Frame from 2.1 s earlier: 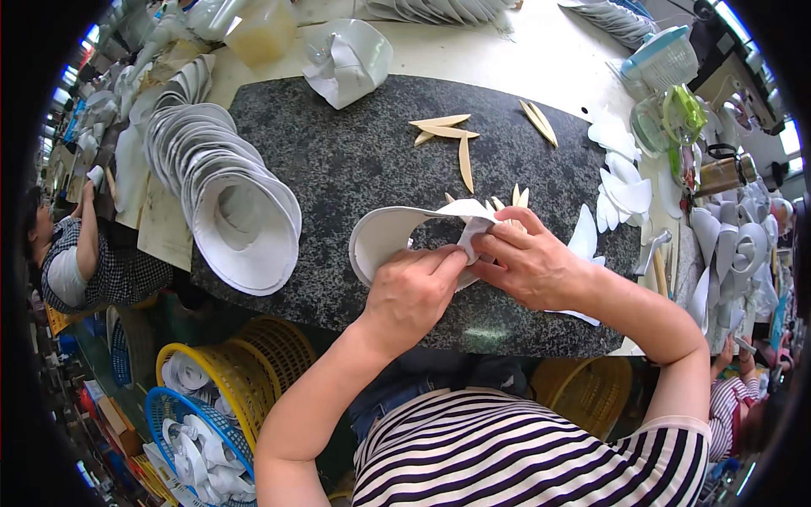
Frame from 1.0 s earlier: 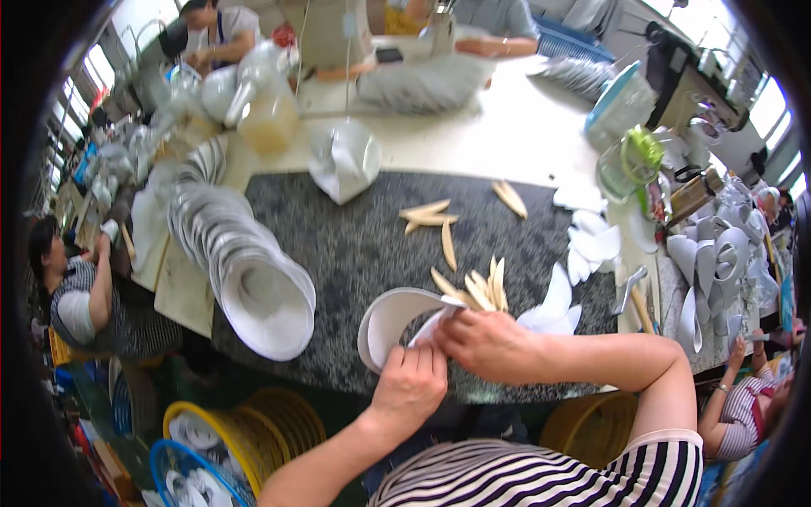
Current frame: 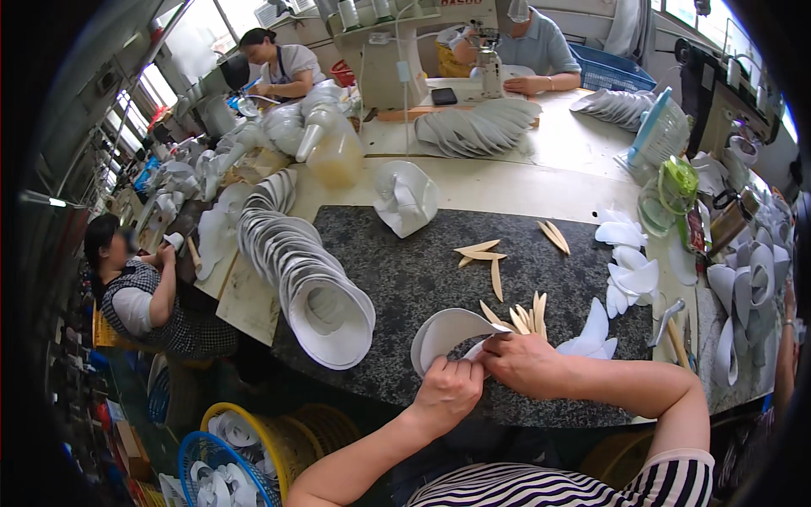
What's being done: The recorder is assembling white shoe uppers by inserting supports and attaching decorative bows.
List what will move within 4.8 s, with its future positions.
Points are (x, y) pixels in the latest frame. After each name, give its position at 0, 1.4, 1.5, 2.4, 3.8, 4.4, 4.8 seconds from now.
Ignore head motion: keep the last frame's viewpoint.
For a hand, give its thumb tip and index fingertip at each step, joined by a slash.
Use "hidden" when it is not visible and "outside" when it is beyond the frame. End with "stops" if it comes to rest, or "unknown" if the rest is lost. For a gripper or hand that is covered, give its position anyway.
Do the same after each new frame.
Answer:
white shoe upper with bow: (452, 333) (462, 341) (462, 348) (441, 368) (442, 354) (446, 361) (446, 362)
left hand: (470, 380)/(468, 374) (475, 389)/(481, 368) (469, 394)/(478, 371) (434, 418)/(441, 389) (455, 382)/(456, 373) (446, 392)/(453, 370) (450, 400)/(455, 376)
right hand: (498, 372)/(489, 361) (509, 372)/(496, 363) (511, 375)/(497, 368) (495, 390)/(478, 374) (496, 395)/(475, 378) (502, 399)/(480, 378) (505, 397)/(479, 378)

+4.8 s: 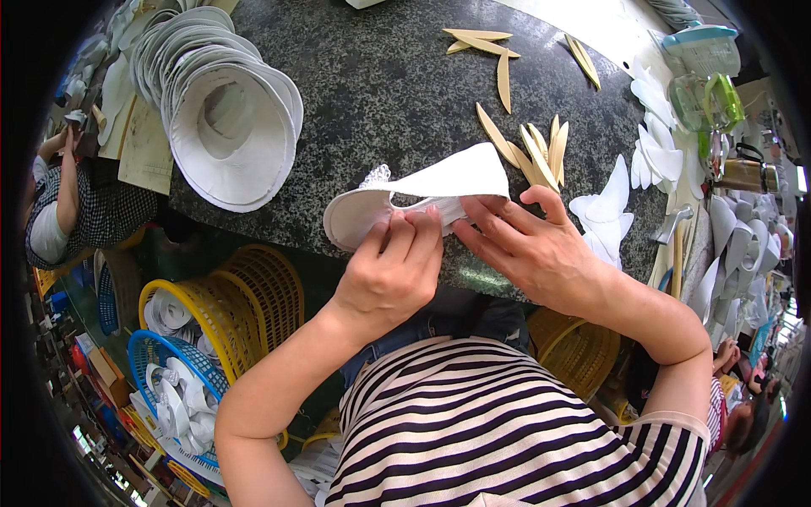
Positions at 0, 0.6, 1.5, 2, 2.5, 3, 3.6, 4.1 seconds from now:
white shoe upper with bow: (416, 190) (413, 185) (417, 179) (394, 150) (409, 147) (416, 154) (409, 173) (439, 192)
left hand: (419, 251)/(429, 213) (417, 251)/(427, 218) (419, 235)/(431, 212) (438, 191)/(439, 183) (450, 194)/(453, 177) (437, 172)/(436, 161) (464, 201)/(465, 182) (436, 243)/(440, 203)
right hand: (497, 255)/(464, 222) (497, 253)/(461, 214) (489, 225)/(478, 208) (485, 208)/(472, 190) (496, 218)/(481, 197) (497, 224)/(486, 207) (497, 239)/(477, 212) (519, 250)/(502, 213)

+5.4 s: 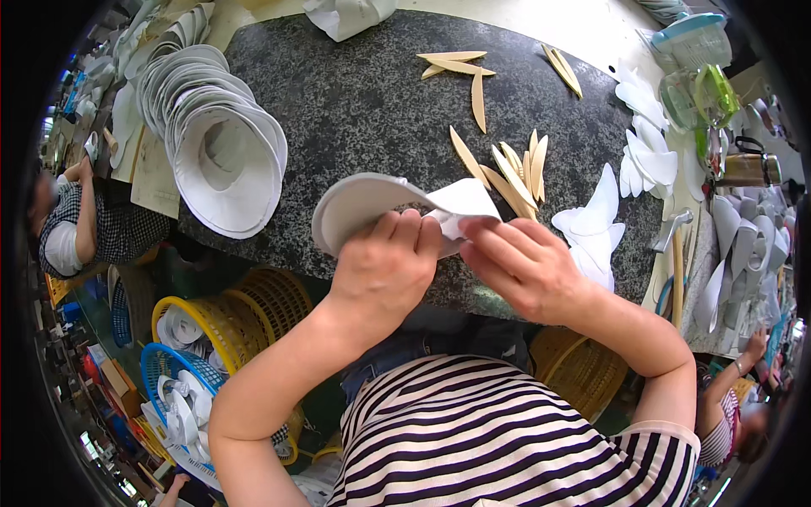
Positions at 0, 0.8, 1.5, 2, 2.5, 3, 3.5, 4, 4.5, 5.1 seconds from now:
white shoe upper with bow: (403, 207) (402, 172) (397, 169) (424, 205) (429, 180) (425, 174) (426, 185) (428, 192) (425, 184) (409, 189)
left hand: (417, 256)/(428, 229) (434, 210)/(438, 205) (423, 212)/(436, 201) (431, 249)/(446, 225) (437, 255)/(439, 224) (437, 248)/(447, 222) (435, 256)/(443, 224) (435, 264)/(442, 227) (439, 262)/(442, 226) (424, 255)/(434, 226)
right hand: (490, 272)/(466, 244) (495, 259)/(462, 227) (474, 254)/(445, 216) (499, 268)/(476, 224) (492, 257)/(468, 217) (494, 249)/(488, 233) (507, 260)/(485, 235) (503, 264)/(477, 224) (487, 248)/(475, 207) (487, 257)/(456, 211)

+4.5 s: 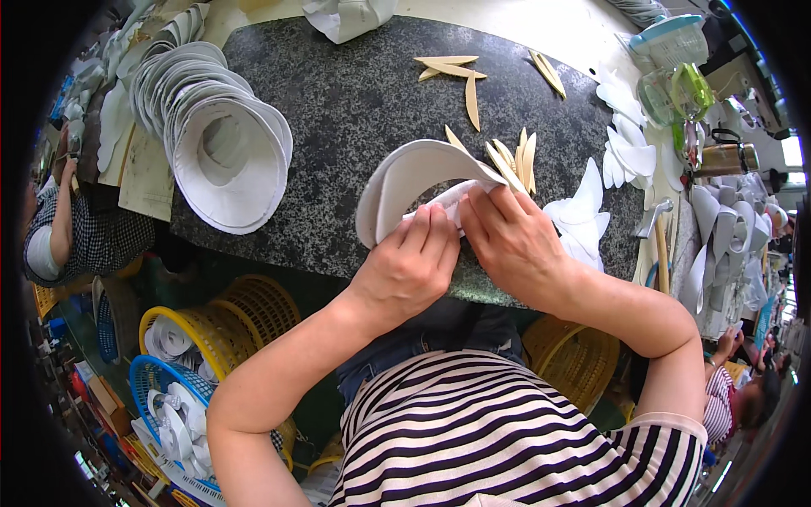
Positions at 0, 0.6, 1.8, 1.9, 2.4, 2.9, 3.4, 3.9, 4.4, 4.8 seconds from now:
white shoe upper with bow: (424, 180) (409, 185) (384, 201) (389, 183) (394, 168) (397, 176) (396, 170) (401, 186) (404, 196) (395, 194)
left hand: (439, 254)/(441, 219) (425, 247)/(434, 219) (377, 266)/(389, 230) (383, 253)/(394, 216) (409, 237)/(404, 212) (396, 220)/(402, 207) (390, 199)/(395, 189) (398, 251)/(410, 222) (393, 280)/(409, 230) (375, 261)/(378, 228)
right hand: (484, 240)/(472, 201) (484, 249)/(454, 205) (464, 244)/(431, 211) (471, 228)/(438, 195) (446, 226)/(432, 208) (462, 240)/(424, 214) (463, 238)/(422, 211) (464, 241)/(429, 207) (485, 249)/(442, 211) (473, 242)/(440, 214)

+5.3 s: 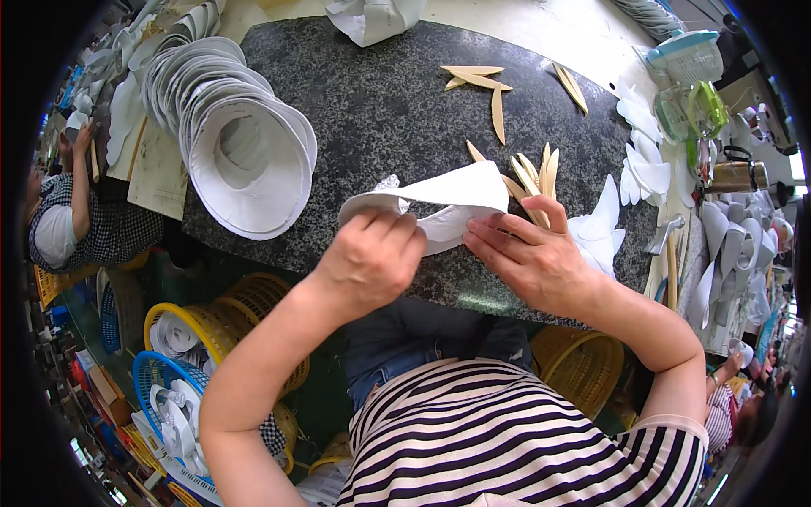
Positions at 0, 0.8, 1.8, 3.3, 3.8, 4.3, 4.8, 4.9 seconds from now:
white shoe upper with bow: (426, 203) (425, 201) (419, 184) (411, 195) (424, 204) (429, 199) (401, 212) (385, 215)
left hand: (402, 259)/(405, 241) (453, 254)/(462, 220) (449, 211)/(453, 204) (458, 226)/(462, 215) (442, 252)/(477, 227) (452, 259)/(490, 231) (365, 188)/(355, 161) (360, 205)/(346, 186)
right hand: (503, 261)/(474, 237) (519, 259)/(493, 233) (500, 225)/(501, 213) (494, 217)/(496, 212) (512, 239)/(501, 227) (503, 201)/(504, 172) (445, 178)/(451, 121) (452, 213)/(458, 150)

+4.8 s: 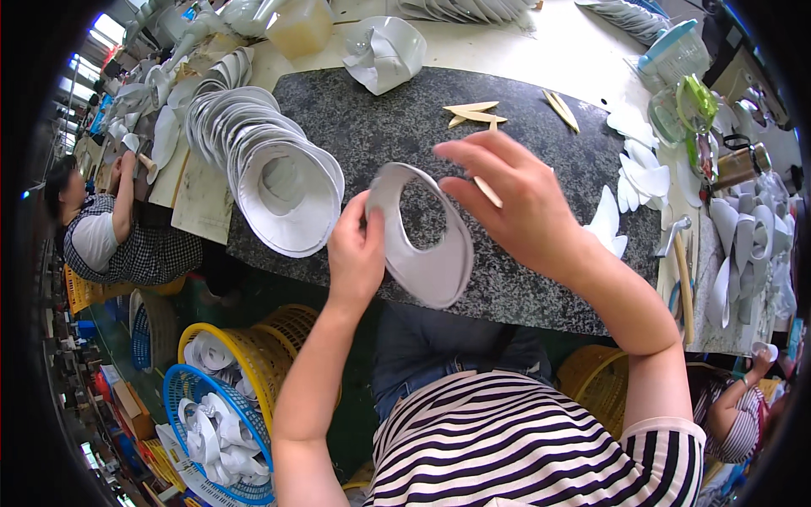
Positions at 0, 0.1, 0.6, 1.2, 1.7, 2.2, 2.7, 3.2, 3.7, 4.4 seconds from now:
white shoe upper with bow: (421, 236) (407, 239) (435, 231) (434, 268) (427, 267) (432, 264) (433, 268) (423, 280) (369, 305) (435, 293)
hammer with wooden handle: (681, 260) (681, 260) (681, 260) (675, 260) (685, 217) (478, 229) (526, 288) (683, 239) (678, 280) (678, 280)
left hand: (388, 215)/(379, 194) (385, 231)/(374, 215) (393, 246)/(378, 237) (390, 210)/(398, 198) (398, 174)/(398, 196) (393, 164)/(400, 188) (400, 172)/(399, 191) (375, 232)/(372, 217) (354, 224)/(363, 203) (382, 243)/(385, 222)
right hand: (449, 200)/(449, 154) (458, 230)/(461, 177) (462, 295)/(448, 254) (668, 260)/(678, 236) (676, 244)/(674, 234) (477, 249)/(495, 239) (517, 296)/(533, 283) (674, 252)/(678, 244) (611, 258)/(611, 240) (471, 214)/(445, 251)

